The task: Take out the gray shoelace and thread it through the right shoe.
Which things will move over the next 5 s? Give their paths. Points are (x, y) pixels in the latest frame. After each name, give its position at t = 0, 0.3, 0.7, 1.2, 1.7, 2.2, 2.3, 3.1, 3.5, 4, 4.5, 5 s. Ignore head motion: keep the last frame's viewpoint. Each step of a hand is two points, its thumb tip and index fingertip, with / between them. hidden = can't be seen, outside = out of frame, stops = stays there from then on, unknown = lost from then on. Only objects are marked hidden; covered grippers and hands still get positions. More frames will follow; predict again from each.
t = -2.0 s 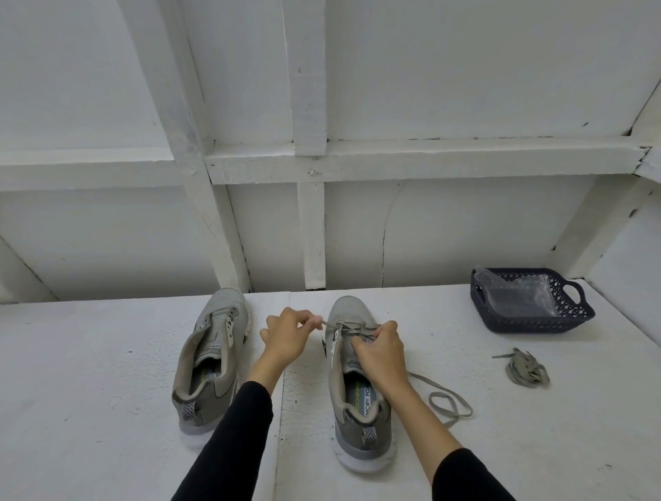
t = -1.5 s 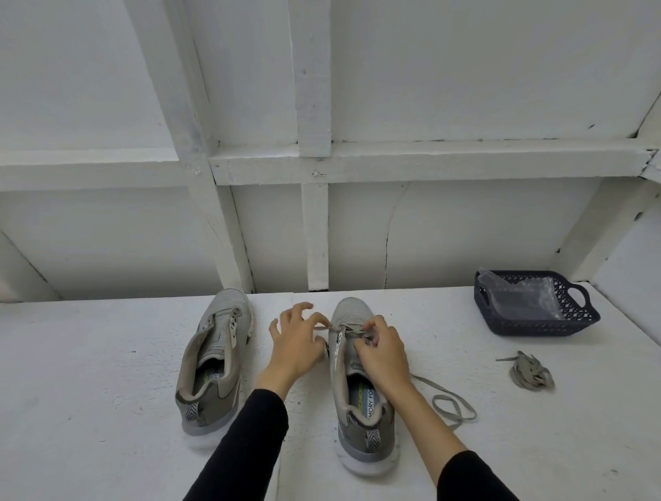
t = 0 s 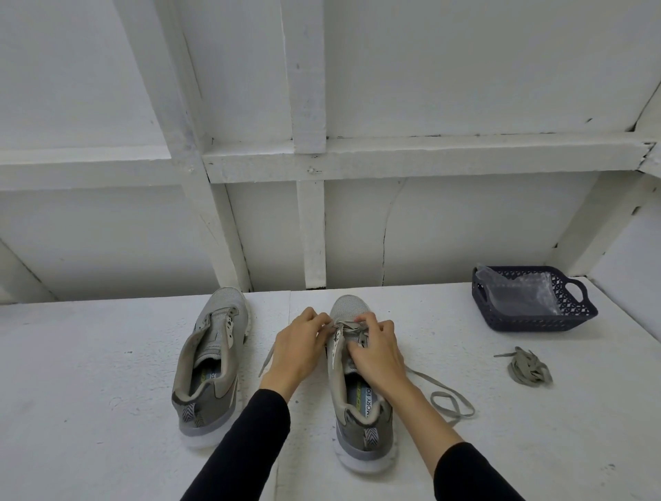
gray sneaker: (356, 382) (357, 381) (356, 382) (358, 381) (358, 381) (358, 381) (358, 382) (353, 361) stops
loose gray shoelace: (351, 326) (345, 326) (345, 326) (351, 326) (350, 326) (352, 327) (352, 326) (341, 309) stops
left hand: (331, 321)/(327, 326) (325, 318)/(322, 343) (328, 320)/(324, 341) (326, 325)/(322, 338) (326, 324)/(330, 319) (328, 320)/(326, 324) (326, 321)/(325, 328) (309, 305)/(306, 314) (295, 294)/(294, 316) (313, 295)/(318, 295) (332, 296)/(335, 295) (327, 286)/(323, 288)
right hand: (351, 340)/(353, 318) (350, 339)/(343, 322) (350, 342)/(342, 329) (372, 320)/(368, 320) (370, 326)/(362, 323) (376, 331)/(374, 334) (378, 332)/(375, 334) (371, 311)/(369, 315) (368, 311)/(369, 315) (367, 306)/(363, 315) (341, 301)/(333, 315) (350, 293)/(346, 315)

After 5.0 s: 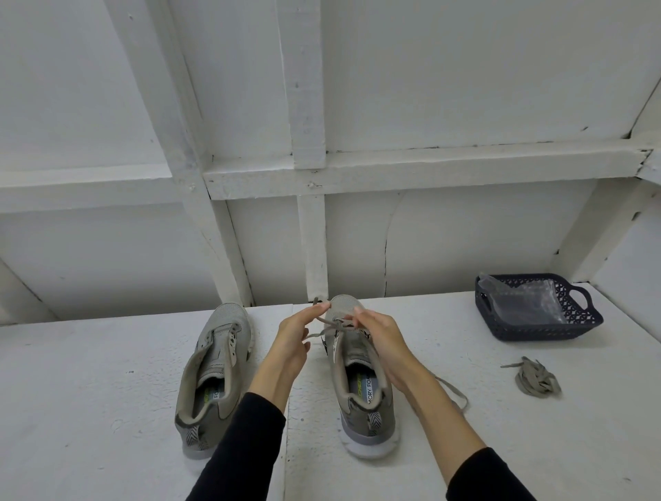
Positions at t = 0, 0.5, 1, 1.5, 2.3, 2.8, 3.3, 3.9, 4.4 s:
loose gray shoelace: (341, 323) (351, 323) (336, 323) (348, 322) (349, 321) (346, 307) (350, 319) (354, 324) (355, 323)
left hand: (331, 301)/(326, 302) (293, 307)/(294, 304) (320, 300)/(322, 297) (286, 330)/(293, 327) (325, 286)/(335, 303) (306, 296)/(311, 309) (326, 305)/(330, 310) (338, 310)/(342, 313) (356, 331)/(360, 335)
right hand: (354, 308)/(350, 330) (397, 284)/(394, 292) (339, 306)/(328, 314) (383, 268)/(373, 281) (380, 294)/(375, 298) (387, 304)/(379, 297) (380, 302)/(375, 298) (355, 335)/(363, 320) (385, 346)/(370, 332)

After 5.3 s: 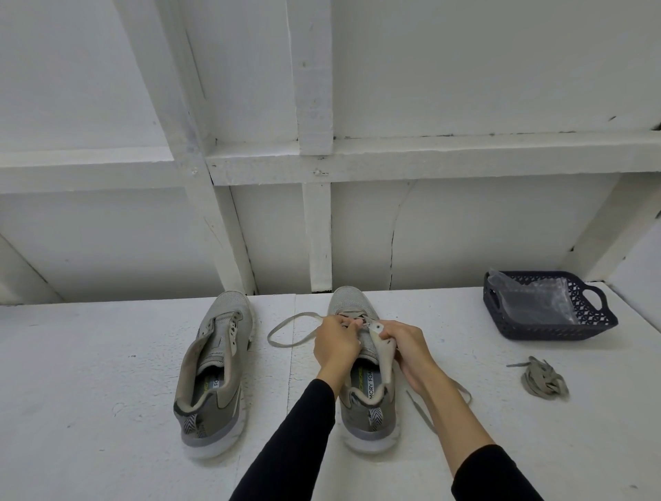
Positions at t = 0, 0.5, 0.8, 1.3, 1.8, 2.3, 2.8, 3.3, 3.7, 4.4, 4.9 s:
loose gray shoelace: (354, 316) (358, 318) (359, 318) (366, 319) (362, 321) (372, 323) (375, 318) (374, 323) (369, 322) (366, 321) (371, 321)
left hand: (359, 316)/(355, 324) (363, 317)/(368, 324) (365, 333)/(338, 309) (367, 337)/(334, 331) (366, 338)/(330, 318) (365, 338)/(340, 320) (361, 339)/(345, 319) (356, 317)/(357, 314) (357, 312)/(361, 315) (354, 314)/(350, 328) (345, 311)/(353, 318)
right hand: (381, 337)/(370, 324) (373, 324)/(369, 323) (393, 283)/(390, 284) (390, 298)/(382, 313) (379, 323)/(385, 343) (394, 297)/(394, 318) (407, 298)/(400, 302) (390, 320)/(382, 306) (380, 319)/(374, 327) (377, 320)/(371, 330) (383, 302)/(373, 318)

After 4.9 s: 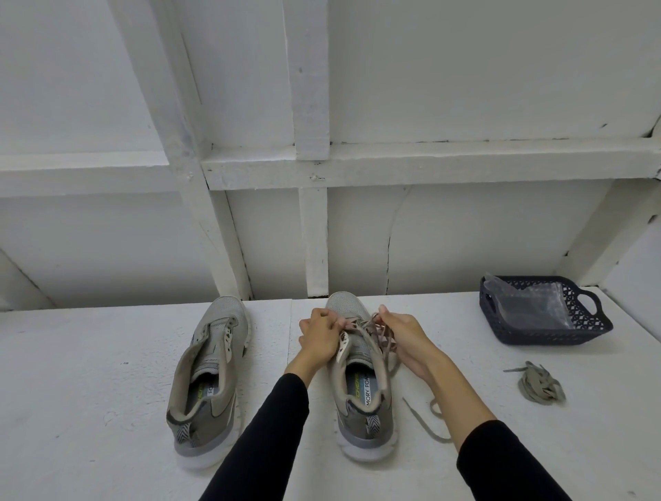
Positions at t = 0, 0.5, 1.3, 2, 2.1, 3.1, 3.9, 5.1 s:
loose gray shoelace: (368, 326) (362, 325) (364, 328) (376, 334) (378, 341) (382, 346) (345, 325) (348, 324)
left hand: (342, 316)/(350, 324) (341, 320)/(344, 321) (356, 324)/(355, 334) (359, 322)/(354, 327) (369, 323)/(360, 331) (354, 328)/(357, 322) (322, 337)/(329, 346) (323, 318)/(328, 320)
right hand: (379, 307)/(369, 324) (369, 329)/(368, 335) (372, 327)/(364, 332) (401, 327)/(387, 351) (401, 353)/(392, 371) (408, 312)/(404, 309) (354, 329)/(350, 322) (346, 327)/(357, 320)

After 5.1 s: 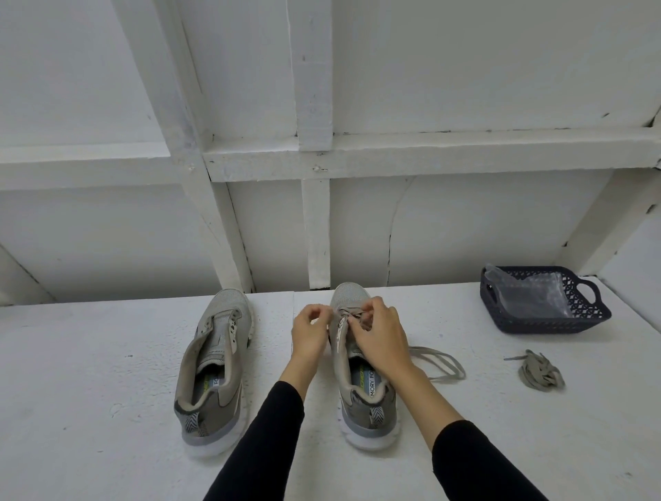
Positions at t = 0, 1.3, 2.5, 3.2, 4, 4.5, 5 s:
loose gray shoelace: (351, 314) (347, 316) (350, 313) (358, 315) (339, 309) (342, 302) (343, 304)
left hand: (327, 308)/(331, 311) (273, 305)/(281, 313) (339, 310)/(337, 319) (337, 309)/(328, 338) (294, 280)/(297, 275) (308, 279)/(310, 273) (267, 265)/(275, 259)
right hand: (349, 317)/(361, 310) (367, 332)/(380, 335) (362, 335)/(350, 311) (390, 322)/(385, 327) (360, 316)/(365, 318) (343, 310)/(342, 317) (393, 286)/(391, 291)

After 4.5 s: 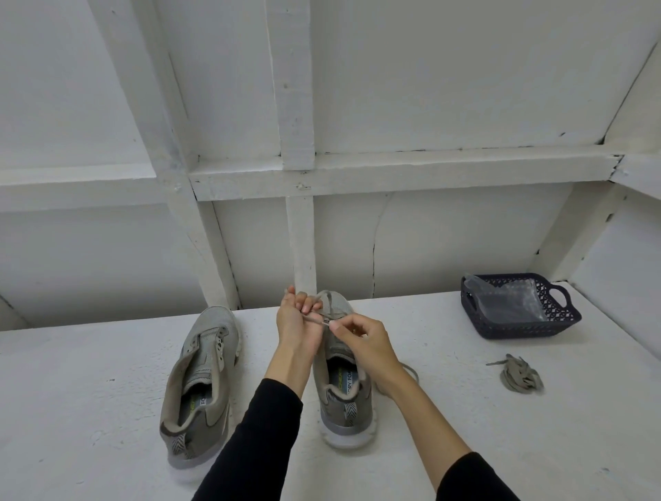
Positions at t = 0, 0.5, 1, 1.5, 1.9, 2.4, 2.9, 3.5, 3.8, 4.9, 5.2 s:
loose gray shoelace: (328, 315) (330, 317) (331, 316) (332, 316) (332, 314) (334, 322) (334, 322) (348, 314) (332, 320) (290, 320) (292, 319)
left hand: (295, 294)/(297, 288) (254, 281)/(262, 275) (243, 290)/(249, 287) (243, 300)/(254, 292) (252, 298)/(258, 289) (253, 300)/(259, 291) (267, 310)/(268, 307) (351, 309)/(353, 303) (316, 299)/(322, 297) (349, 324)/(347, 335) (349, 320)/(346, 331)
right hand: (330, 323)/(329, 330) (378, 298)/(376, 302) (397, 311)/(397, 308) (393, 305)/(391, 304) (406, 319)/(406, 312) (393, 349)/(386, 347) (393, 320)/(387, 312) (371, 310)/(369, 301) (341, 330)/(350, 321) (360, 338)/(354, 330) (360, 327)/(351, 327)

